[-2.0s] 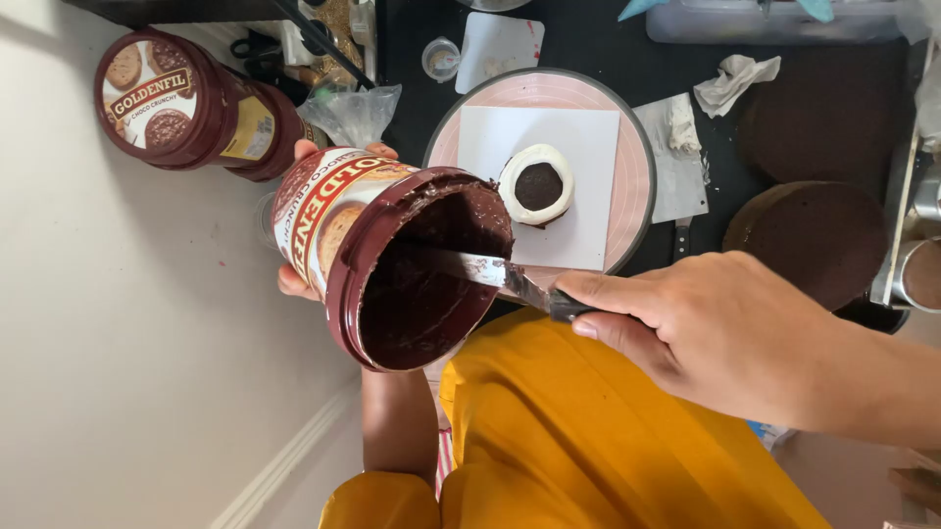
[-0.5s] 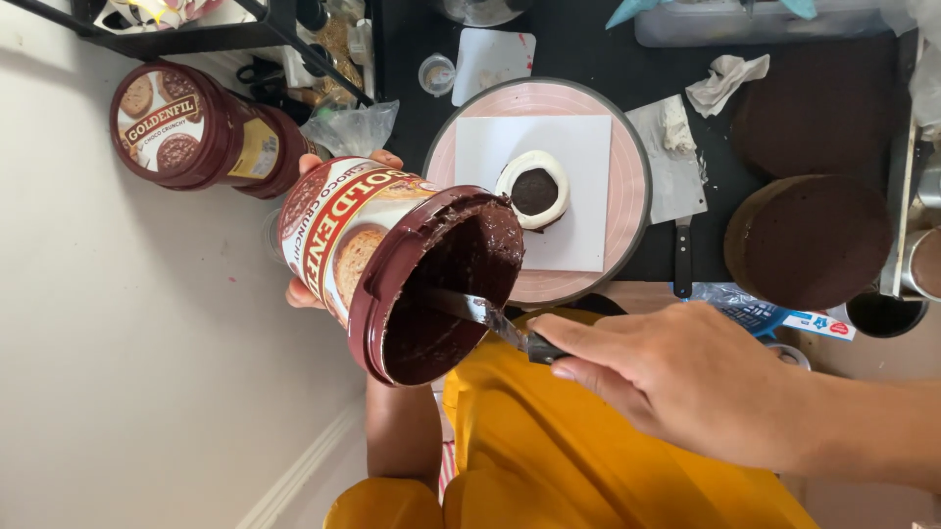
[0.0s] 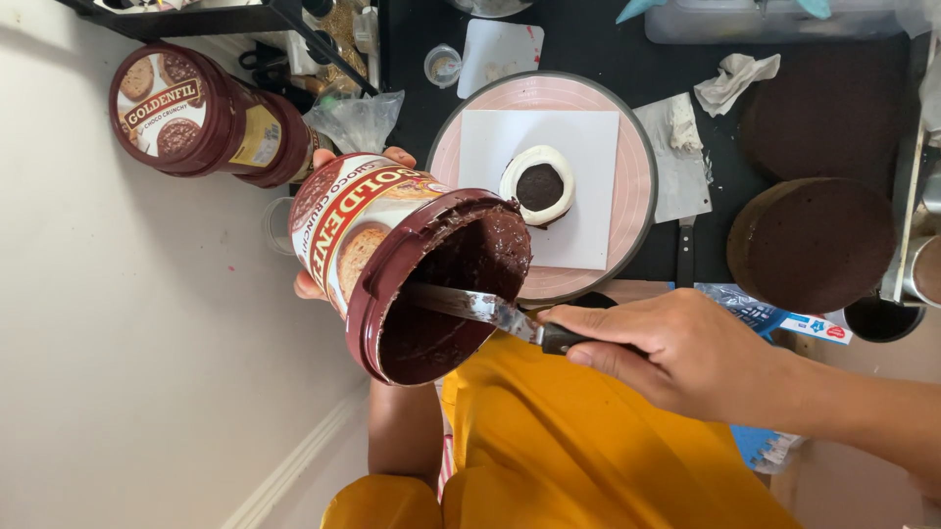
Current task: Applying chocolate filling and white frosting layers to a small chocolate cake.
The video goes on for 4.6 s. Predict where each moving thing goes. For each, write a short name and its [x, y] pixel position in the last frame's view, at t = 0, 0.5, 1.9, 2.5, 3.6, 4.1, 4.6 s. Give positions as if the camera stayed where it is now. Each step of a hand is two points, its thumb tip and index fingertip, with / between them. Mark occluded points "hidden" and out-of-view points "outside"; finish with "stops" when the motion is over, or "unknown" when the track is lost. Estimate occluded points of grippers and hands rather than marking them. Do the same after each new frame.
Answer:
open maroon Goldenfil chocolate tub: hidden [402, 251] [421, 246] [437, 249] [408, 262] [407, 241] [440, 180]
offset spatula with black handle: [515, 319] [545, 291] [575, 284] [592, 307] [524, 320] [581, 304] [586, 241]
right hand: [577, 362]/[545, 313] [632, 356]/[607, 294] [683, 337]/[635, 274] [668, 345]/[631, 308] [588, 352]/[548, 320] [677, 343]/[632, 307] [641, 288]/[622, 257]

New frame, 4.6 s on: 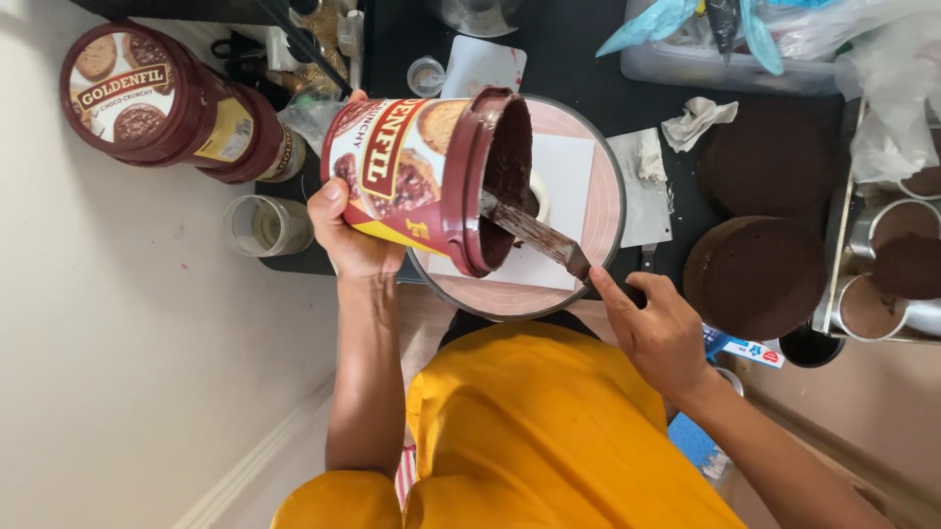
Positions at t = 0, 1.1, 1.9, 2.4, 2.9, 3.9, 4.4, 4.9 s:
open maroon Goldenfil chocolate tub: [426, 179] [410, 165] [428, 157] [411, 154] [374, 201] [387, 233] [402, 229] [399, 221]
offset spatula with black handle: [562, 250] [607, 248] [563, 172] [601, 181] [614, 221] [594, 233] [591, 239] [595, 243]
pink round turntable with board and small cake: [541, 206] [541, 206] [541, 206] [541, 206] [541, 206] [541, 206] [501, 202] [501, 202]
left hand: [334, 181]/[362, 108] [325, 157]/[352, 96] [355, 143]/[379, 75] [339, 150]/[356, 86] [288, 217]/[309, 150] [305, 243]/[341, 186] [325, 241]/[361, 199] [319, 233]/[356, 176]
right hand: [611, 298]/[596, 267] [688, 312]/[666, 275] [660, 194]/[635, 153] [702, 203]/[667, 163] [693, 283]/[666, 244] [673, 271]/[637, 243] [663, 276]/[639, 250] [657, 283]/[641, 257]

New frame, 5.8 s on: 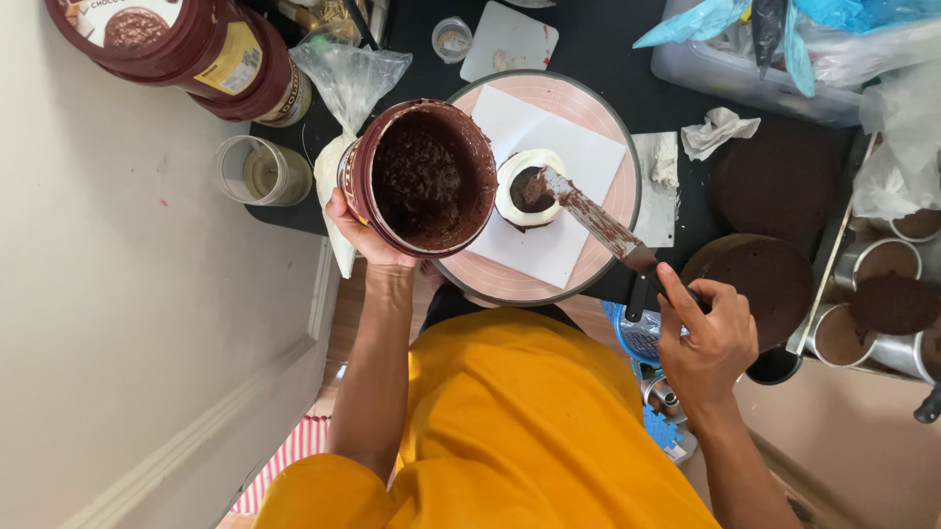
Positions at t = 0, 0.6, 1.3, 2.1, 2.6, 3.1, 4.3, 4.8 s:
open maroon Goldenfil chocolate tub: [418, 178] [420, 179] [421, 180] [501, 217] [473, 197] [458, 167] [409, 217] [410, 232]
offset spatula with black handle: [617, 240] [611, 233] [613, 241] hidden hidden hidden [609, 260] [549, 283]
left hand: [332, 190]/[376, 145] [335, 191]/[381, 144] [335, 199]/[381, 148] [426, 234]/[448, 209] [401, 214]/[432, 191] [388, 199]/[401, 189] [318, 227]/[355, 161] [308, 236]/[352, 147]

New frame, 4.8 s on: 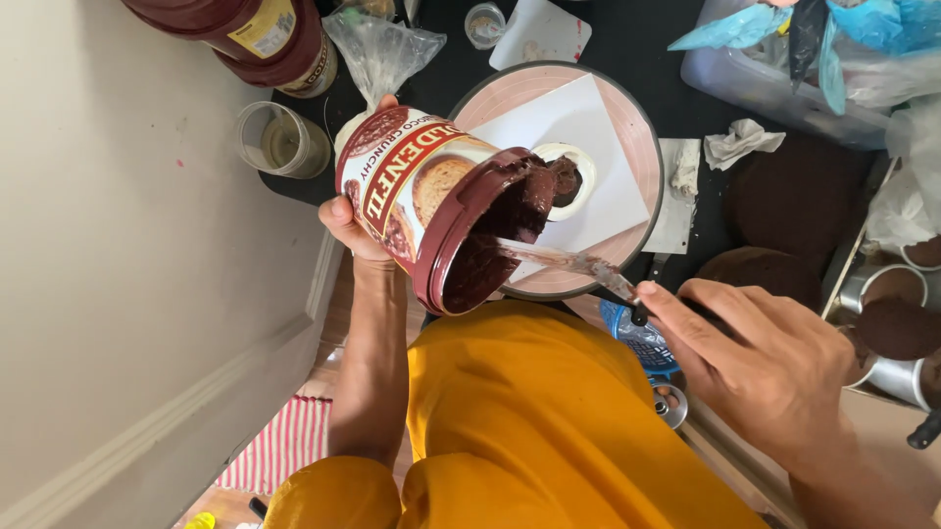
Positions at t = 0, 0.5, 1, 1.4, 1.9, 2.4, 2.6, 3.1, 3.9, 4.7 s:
open maroon Goldenfil chocolate tub: [444, 206] [448, 190] [444, 190] [424, 209] [441, 187] [474, 167] [460, 157] [453, 161] [470, 158] [432, 178]
offset spatula with black handle: [595, 269] [664, 179] [608, 238] [599, 305] [629, 259] [590, 243] [603, 253] [648, 252] [611, 283] [612, 230]
left hand: [340, 198]/[391, 109] [351, 172]/[398, 100] [349, 182]/[388, 102] [325, 207]/[359, 104] [338, 174]/[382, 102] [380, 132]/[424, 98] [359, 127]/[406, 98] [360, 131]/[401, 97] [389, 133]/[424, 70] [349, 194]/[394, 140]
right hand: [658, 313]/[646, 285] [761, 266]/[718, 216] [677, 307]/[668, 256] [654, 355]/[627, 290] [663, 327]/[677, 284] [632, 296]/[628, 262] [649, 306]/[640, 271] [705, 310]/[702, 279] [660, 325]/[642, 288] [652, 292]/[646, 262]

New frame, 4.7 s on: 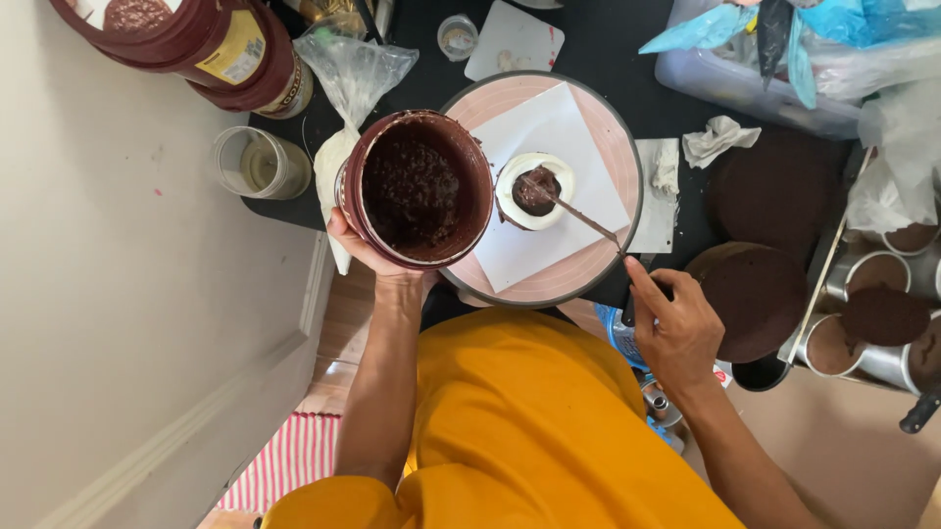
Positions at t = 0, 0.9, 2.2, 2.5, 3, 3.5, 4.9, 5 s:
open maroon Goldenfil chocolate tub: [415, 188] [419, 188] [421, 185] [422, 163] [423, 194] [425, 170] [417, 183] [421, 172]
offset spatula with black handle: [595, 228] [610, 228] [616, 229] [618, 230] [621, 231] [630, 225] [632, 212] [636, 209]
left hand: [332, 209]/[374, 153] [338, 203]/[371, 137] [339, 202]/[374, 136] [337, 177]/[374, 116] [337, 202]/[376, 136] [335, 182]/[371, 117] [332, 198]/[364, 135] [334, 185]/[365, 123]
right hand: [638, 287]/[630, 258] [653, 288]/[643, 258] [667, 281]/[650, 253] [666, 281]/[650, 254] [675, 284]/[656, 257] [682, 278]/[665, 252] [696, 258]/[676, 238] [703, 258]/[678, 237]

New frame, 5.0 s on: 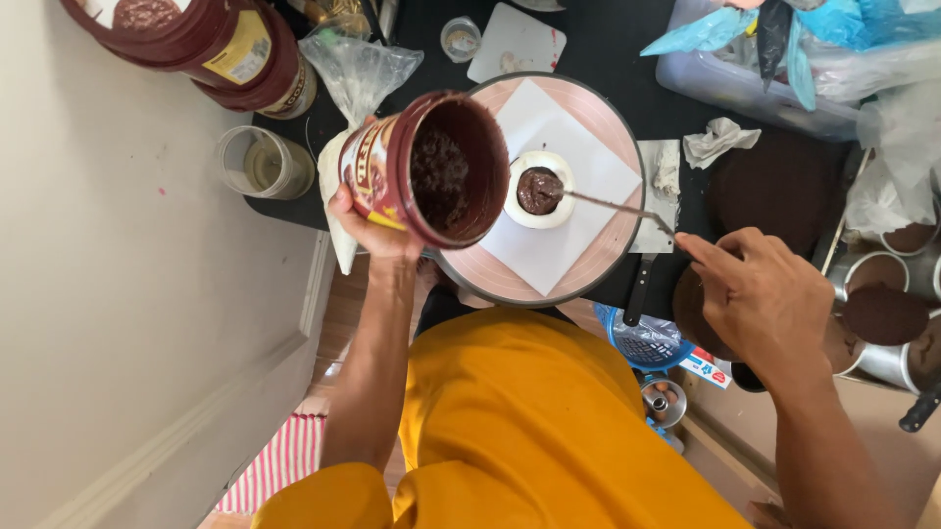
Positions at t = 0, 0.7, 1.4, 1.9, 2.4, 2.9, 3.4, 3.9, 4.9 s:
open maroon Goldenfil chocolate tub: [425, 170] [421, 228] [421, 205] [431, 236] [418, 196] [428, 194] [423, 184] [423, 187] [446, 234]
offset spatula with black handle: [640, 212] [622, 229] [627, 200] [639, 195] [634, 218] [647, 216] [651, 214] [651, 219] [568, 289]
left hand: [337, 182]/[369, 120] [335, 235]/[375, 165] [328, 217]/[367, 144] [345, 237]/[384, 174] [330, 212]/[368, 148] [339, 207]/[377, 150] [335, 201]/[373, 143] [333, 200]/[372, 142] [354, 235]/[392, 138]
right hand: [705, 262]/[681, 240] [692, 273]/[669, 251] [691, 245]/[669, 225] [698, 246]/[679, 222] [706, 264]/[681, 241] [722, 259]/[691, 236] [723, 260]/[697, 236] [723, 267]/[701, 243] [638, 335]/[600, 286]

